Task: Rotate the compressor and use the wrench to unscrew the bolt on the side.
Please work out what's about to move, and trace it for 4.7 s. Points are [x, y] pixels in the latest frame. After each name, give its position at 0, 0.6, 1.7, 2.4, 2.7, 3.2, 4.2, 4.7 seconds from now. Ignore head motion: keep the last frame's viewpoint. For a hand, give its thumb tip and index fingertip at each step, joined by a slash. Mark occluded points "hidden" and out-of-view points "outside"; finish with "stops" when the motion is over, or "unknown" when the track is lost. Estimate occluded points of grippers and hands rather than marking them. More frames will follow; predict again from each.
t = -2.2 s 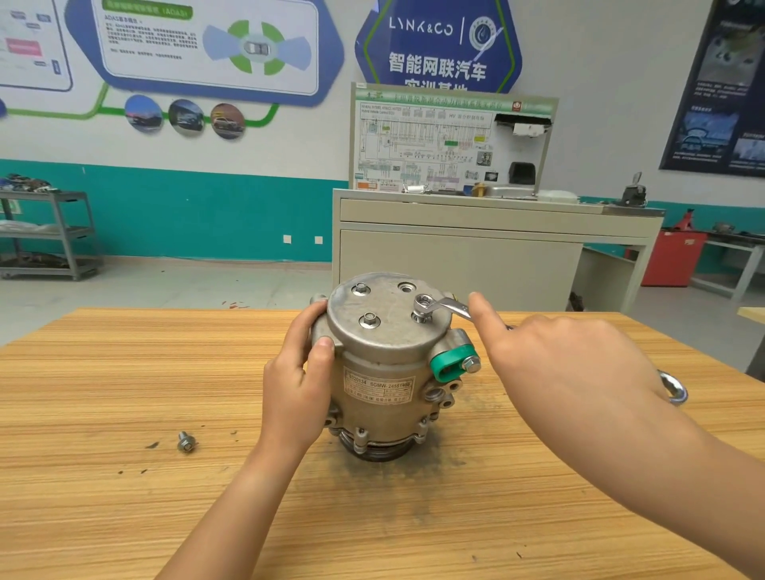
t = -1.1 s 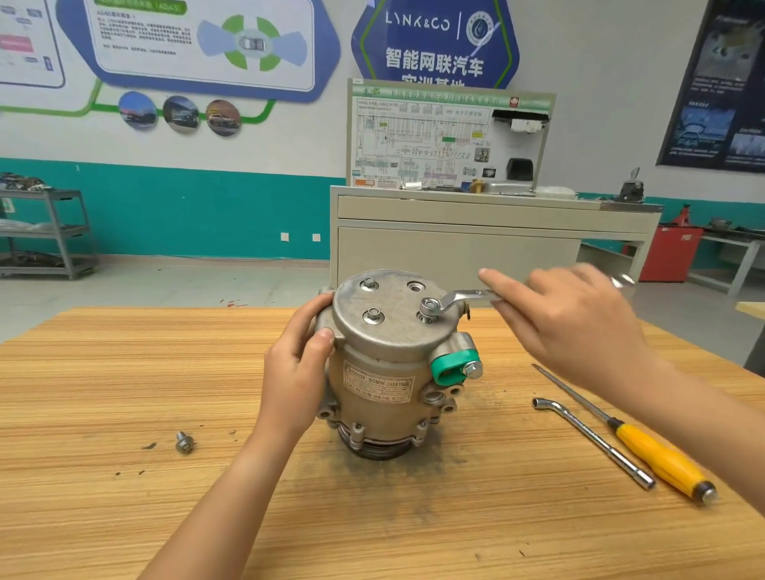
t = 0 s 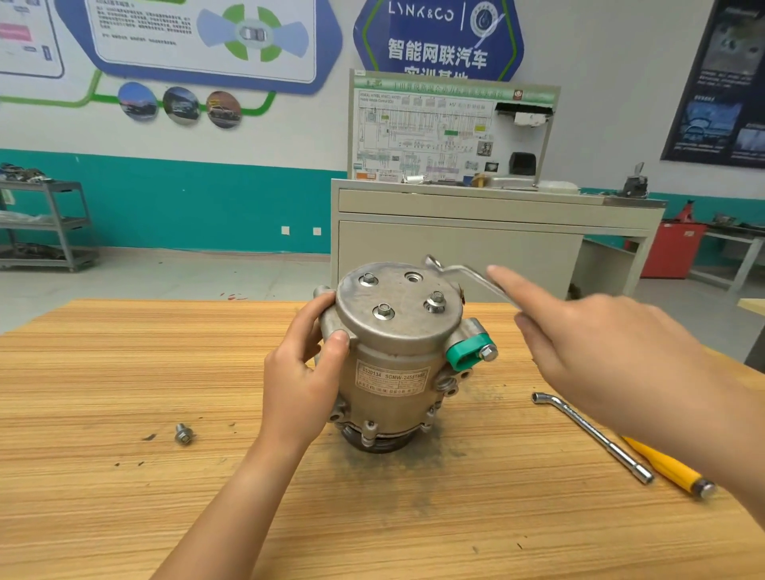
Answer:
chrome offset ring wrench: [532, 310] [544, 342] [522, 290] [546, 348] [553, 303] [429, 238] [533, 325] [541, 323]
left hand: [337, 331]/[341, 292] [336, 330]/[340, 290] [335, 327]/[340, 285] [342, 323]/[344, 288] [347, 320]/[350, 282] [348, 318]/[357, 283] [332, 326]/[336, 287] [344, 331]/[346, 290]
right hand: [511, 311]/[484, 245] [551, 339]/[469, 262] [503, 292]/[470, 246] [542, 353]/[472, 267] [526, 297]/[520, 288] [412, 231]/[414, 215] [513, 309]/[485, 281] [512, 314]/[491, 265]

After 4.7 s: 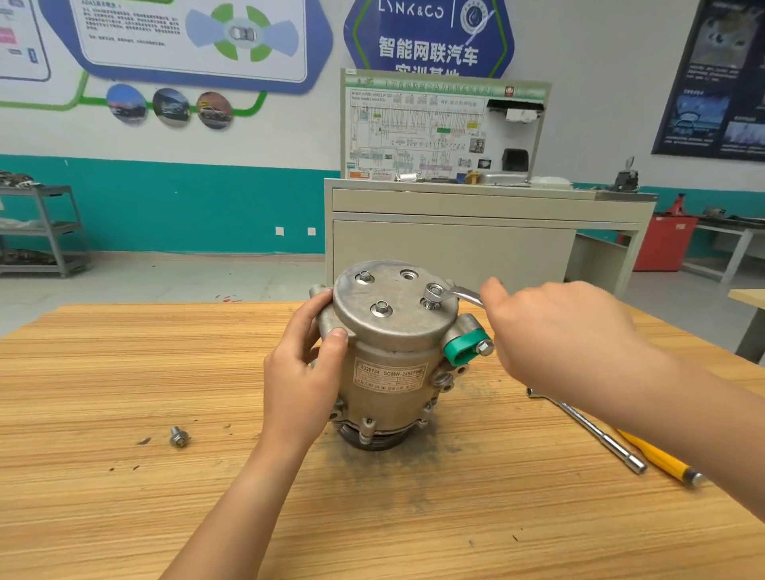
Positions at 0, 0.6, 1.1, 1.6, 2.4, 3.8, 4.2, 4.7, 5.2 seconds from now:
chrome offset ring wrench: [532, 317] [478, 253] [403, 244] [390, 235] [501, 396] [543, 351] [526, 346] [537, 328] [541, 312]
left hand: [337, 329]/[337, 289] [332, 326]/[336, 291] [335, 320]/[343, 282] [324, 313]/[341, 279] [331, 300]/[341, 281] [357, 289]/[335, 238] [362, 323]/[353, 274] [370, 325]/[352, 295] [367, 331]/[350, 297]
right hand: [504, 309]/[481, 261] [480, 253]/[469, 234] [399, 246]/[386, 229] [378, 225]/[366, 205] [441, 334]/[448, 377] [510, 308]/[495, 327] [463, 300]/[432, 279] [473, 284]/[469, 292] [464, 279]/[468, 276]

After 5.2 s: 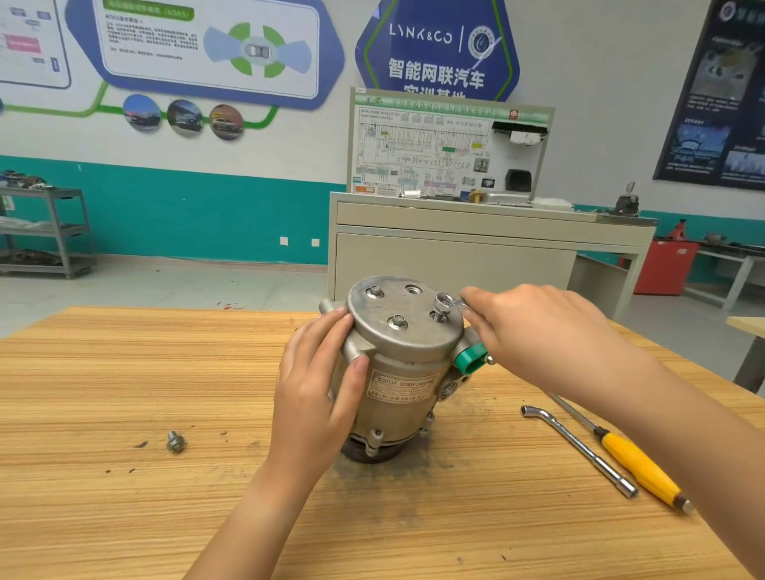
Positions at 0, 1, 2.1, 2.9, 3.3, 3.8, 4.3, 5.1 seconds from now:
silver metal compressor: [394, 368] [396, 369] [389, 368] [390, 363] [379, 365] stops
chrome offset ring wrench: [532, 332] [536, 318] [541, 326] [392, 261] [404, 241] [562, 317] [529, 428] [531, 364]
short steel flange bolt: [440, 313] [445, 310] [437, 314] [436, 316] [422, 316] stops
left hand: [364, 344]/[350, 311] [367, 353]/[358, 315] [343, 351]/[347, 313] [341, 348]/[348, 309] [321, 343]/[331, 310] [325, 346]/[334, 311] [312, 349]/[326, 313] [324, 349]/[334, 313]
right hand: [459, 298]/[464, 295] [479, 299]/[458, 282] [486, 318]/[481, 295] [400, 264]/[355, 246] [396, 241]/[389, 223] [537, 255]/[523, 285] [509, 395]/[493, 422] [517, 367]/[485, 330]

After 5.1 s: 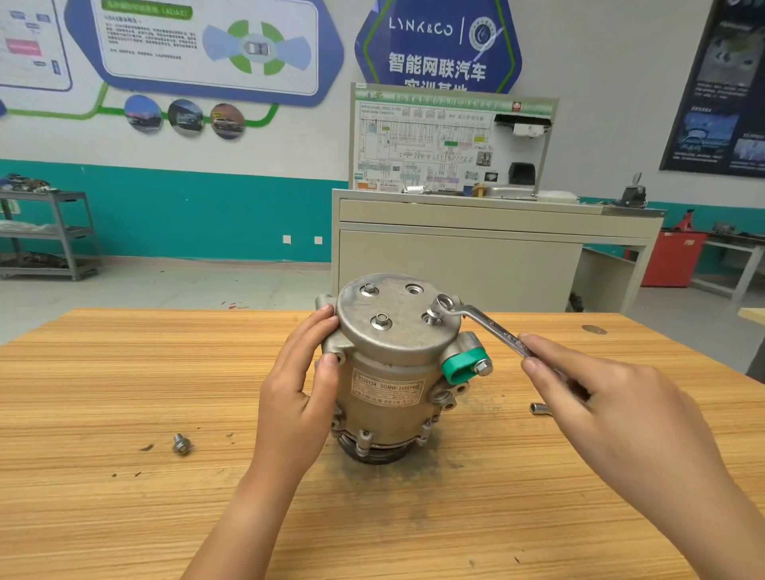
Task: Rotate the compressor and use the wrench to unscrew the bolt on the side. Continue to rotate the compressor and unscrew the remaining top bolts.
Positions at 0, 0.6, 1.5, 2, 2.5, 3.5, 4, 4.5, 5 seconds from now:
silver metal compressor: [390, 366] [389, 367] [386, 365] [396, 369] [398, 365] [377, 374] [370, 377] [369, 365] [375, 364]
chrome offset ring wrench: [545, 364] [539, 368] [472, 253] [495, 384] [498, 376] [467, 360] [461, 341] [494, 336] [490, 366]
short steel flange bolt: [433, 315] [431, 316] [431, 314] [431, 314] [434, 272] [164, 450] stops
left hand: [330, 350]/[339, 312] [327, 352]/[338, 312] [322, 349]/[338, 311] [404, 317]/[404, 289] [435, 244]/[440, 232] [141, 441]/[142, 436] [303, 356]/[241, 277] [343, 361]/[313, 311] [380, 367]/[340, 313]
right hand: [531, 367]/[496, 328] [580, 378]/[515, 284] [451, 235]/[449, 233] [456, 344]/[461, 379] [460, 345]/[462, 379] [432, 335]/[439, 371] [430, 317]/[438, 357] [471, 322]/[448, 300] [507, 405]/[429, 333]

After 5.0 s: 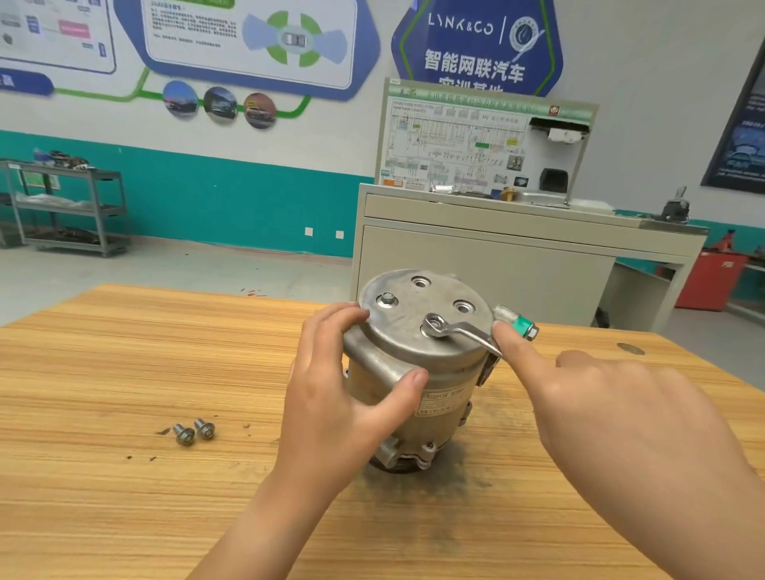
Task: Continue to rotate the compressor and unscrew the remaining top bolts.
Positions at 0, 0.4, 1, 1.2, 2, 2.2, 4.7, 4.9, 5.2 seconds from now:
silver metal compressor: [415, 368] [417, 368] [439, 362] [438, 363] [416, 369] [419, 370] [431, 371] [432, 371] [425, 371]
chrome offset ring wrench: [544, 383] [561, 385] [457, 271] [594, 140] [544, 371] [512, 384] hidden [576, 384] [560, 342]
left hand: [422, 373]/[378, 309] [426, 373]/[372, 288] [433, 348]/[412, 263] [439, 358]/[410, 276] [408, 354]/[373, 290] [416, 359]/[380, 296] [443, 374]/[399, 299] [450, 379]/[402, 299] [423, 368]/[393, 294]
right hand: [561, 428]/[473, 339] [502, 404]/[517, 359] [471, 248]/[448, 229] [555, 163]/[542, 173] [559, 364]/[519, 340] [514, 378]/[495, 351] unknown

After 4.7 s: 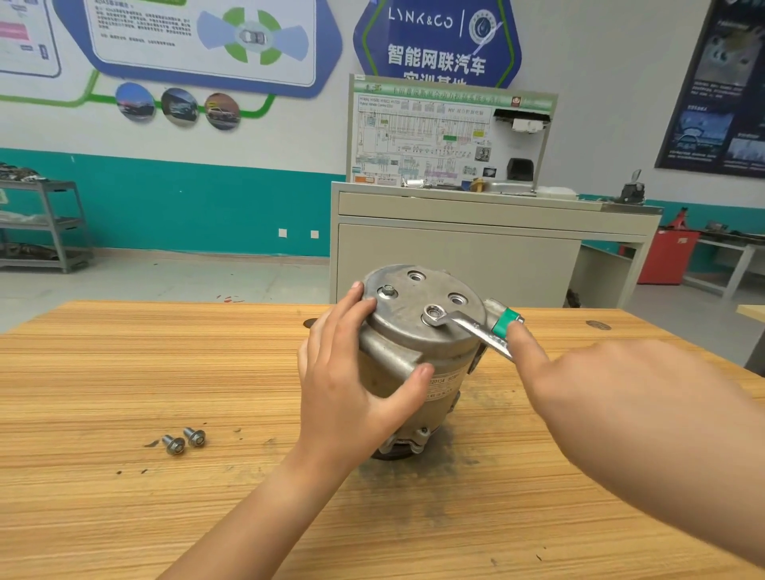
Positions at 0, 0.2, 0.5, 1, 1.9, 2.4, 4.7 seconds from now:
chrome offset ring wrench: hidden [545, 359] [530, 322] [383, 259] [545, 350] [548, 373] [539, 343]
left hand: [426, 360]/[379, 293] [432, 364]/[382, 293] [407, 356]/[373, 288] [394, 353]/[370, 287] [441, 367]/[387, 301] [437, 364]/[383, 301] [418, 361]/[375, 298]

